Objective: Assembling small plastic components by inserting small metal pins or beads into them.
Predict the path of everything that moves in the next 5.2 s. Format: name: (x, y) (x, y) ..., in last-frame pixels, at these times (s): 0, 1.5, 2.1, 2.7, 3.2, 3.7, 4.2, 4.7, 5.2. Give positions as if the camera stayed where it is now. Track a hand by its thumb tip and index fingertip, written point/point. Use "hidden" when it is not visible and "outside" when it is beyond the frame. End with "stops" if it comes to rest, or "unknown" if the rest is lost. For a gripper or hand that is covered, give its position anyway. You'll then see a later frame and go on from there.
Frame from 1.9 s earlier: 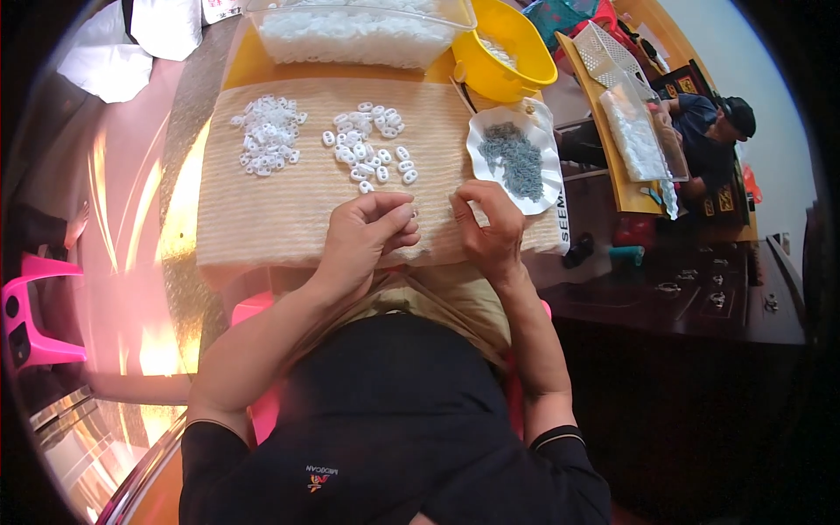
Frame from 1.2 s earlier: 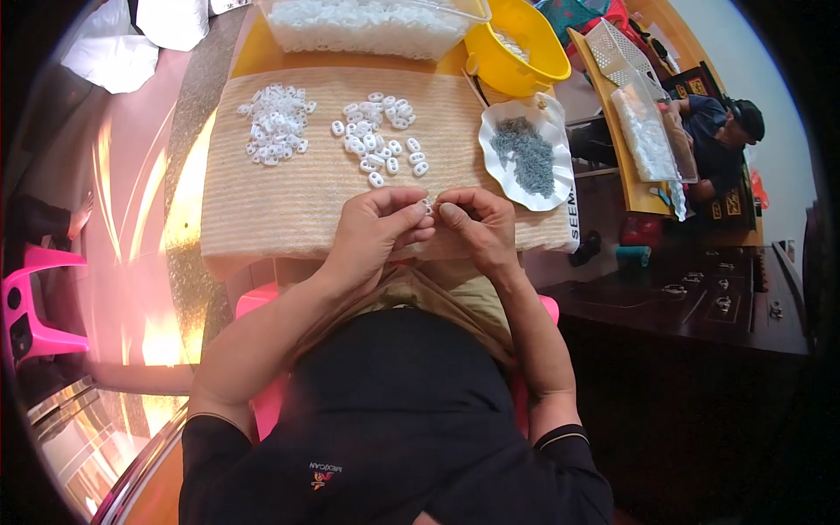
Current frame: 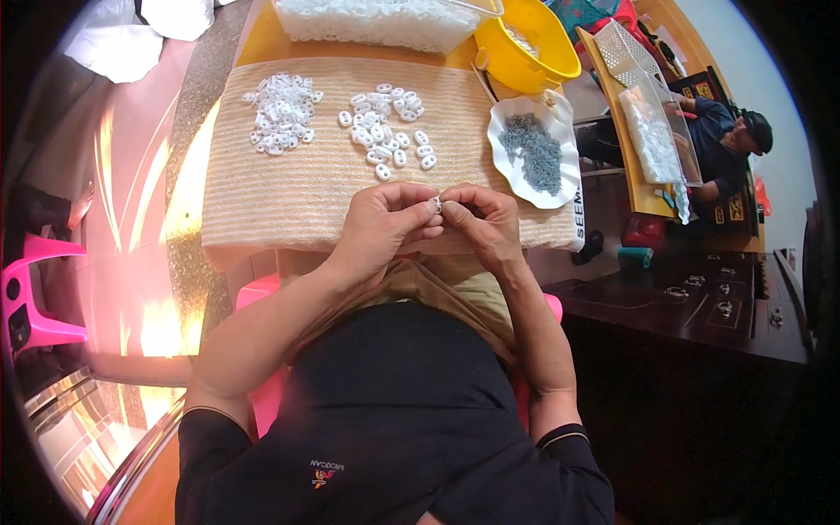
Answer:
small white plastic base piece: (437, 205) (440, 204) (425, 191) (420, 181) (420, 183) (424, 189) (430, 194) stops
white oval two-hole plastic cap: (428, 161) (428, 161) (428, 161) (430, 164) (452, 172) (449, 178) (449, 182) stops
left hand: (433, 202)/(437, 196) (433, 202)/(436, 196) (419, 191)/(421, 183) (411, 182)/(416, 175) (413, 185)/(416, 178) (417, 188)/(420, 182) stops
right hand: (446, 206)/(441, 202) (451, 205)/(442, 198) (450, 182)/(448, 169) (438, 167)/(440, 158) (453, 179)/(451, 161) (453, 185)/(446, 166) (452, 191)/(444, 171) (451, 190)/(444, 174) (468, 194)/(457, 179)

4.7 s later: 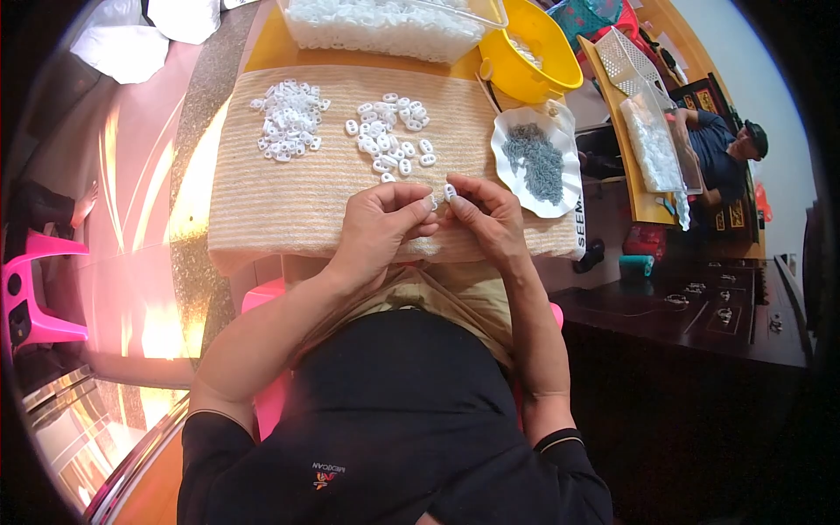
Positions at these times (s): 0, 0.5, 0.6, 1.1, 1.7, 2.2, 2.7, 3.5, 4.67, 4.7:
small white plastic base piece: (433, 202) (433, 202) (433, 202) (433, 201) (434, 203) (436, 206) (437, 208) (442, 211) (450, 214) (450, 214)
white oval two-hole plastic cap: (449, 192) (453, 194) (457, 194) (452, 196) (456, 198) (454, 199) (450, 204) (447, 208) (451, 213) (452, 214)
right hand: (454, 199)/(447, 183) (471, 203)/(461, 188) (469, 201)/(460, 185) (460, 205)/(456, 187) (458, 207)/(454, 185) (457, 208)/(450, 187) (455, 211)/(448, 192) (451, 216)/(443, 197) (453, 220)/(443, 205) (453, 222)/(442, 206)

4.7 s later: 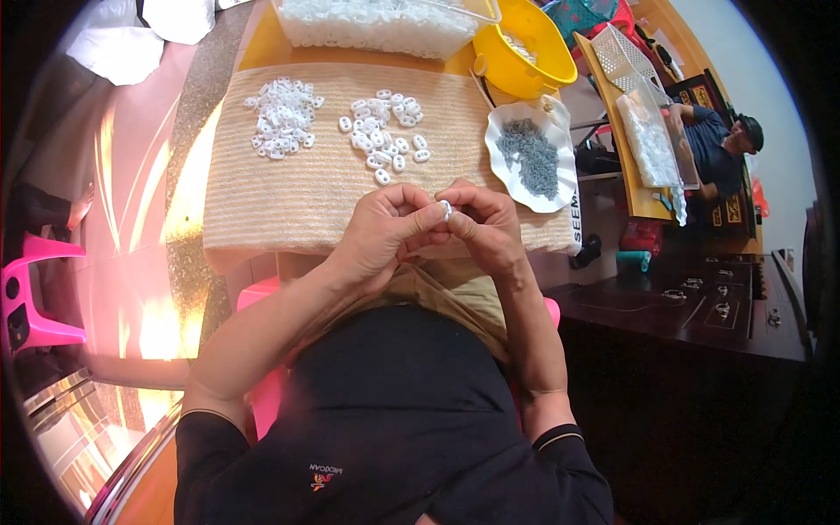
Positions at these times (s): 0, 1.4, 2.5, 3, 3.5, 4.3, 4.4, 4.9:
right hand: (448, 217)/(437, 202) (477, 121)/(476, 112) (418, 157)/(416, 143) (398, 157)/(405, 150) (411, 153)/(412, 138) (400, 137)/(393, 125) (398, 132)/(390, 123) (402, 131)/(396, 126)

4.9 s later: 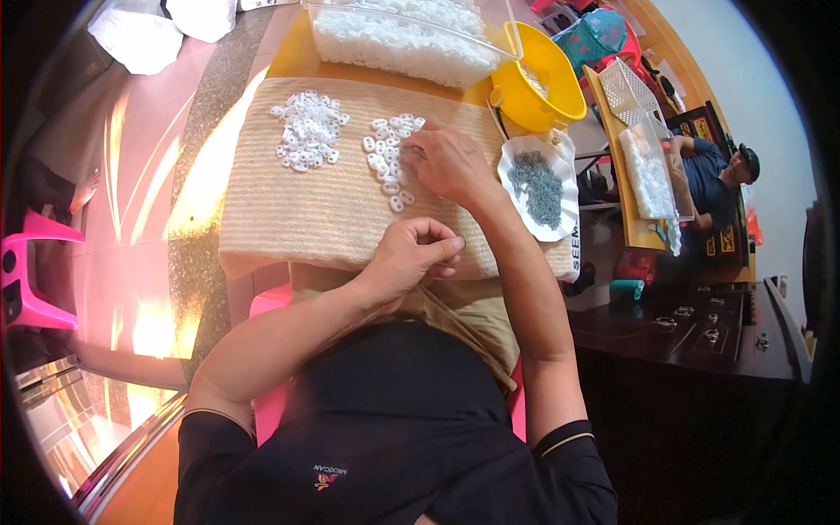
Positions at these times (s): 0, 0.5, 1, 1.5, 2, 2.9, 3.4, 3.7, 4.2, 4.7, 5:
left hand: (461, 241)/(455, 244) (461, 241)/(456, 243) (460, 241)/(455, 243) (458, 240)/(454, 241) (435, 211)/(441, 215) (429, 209)/(439, 217) (432, 208)/(438, 214) (440, 211)/(442, 220) (434, 207)/(440, 212) stops
right hand: (421, 156)/(415, 150) (428, 161)/(419, 153) (424, 155)/(428, 153) (431, 159)/(435, 149) (446, 170)/(449, 174) (448, 216)/(450, 212) (446, 218)/(450, 210) (449, 221)/(448, 209) (446, 221)/(443, 210) stops

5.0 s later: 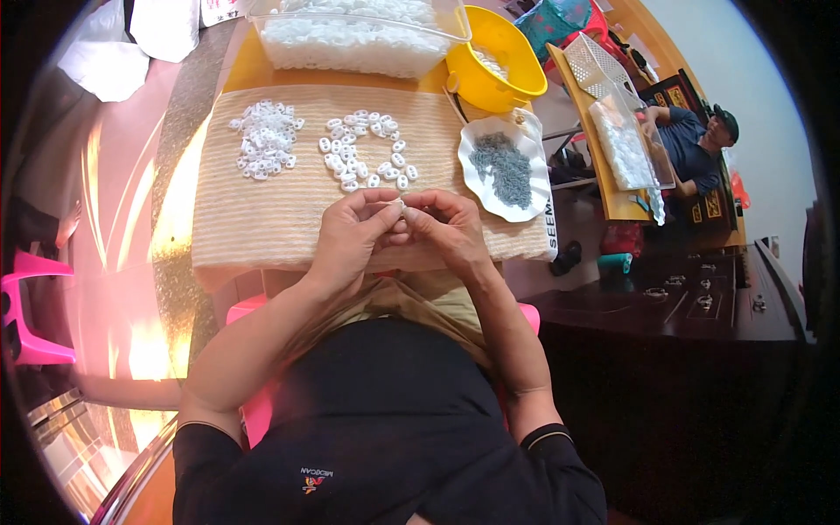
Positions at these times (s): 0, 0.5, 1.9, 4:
left hand: (396, 205)/(399, 201) (398, 209)/(401, 201) (408, 208)/(411, 221) (399, 201)/(402, 201)
right hand: (409, 211)/(403, 205) (414, 216)/(407, 206) (702, 308)/(687, 272) (644, 183)/(654, 165)

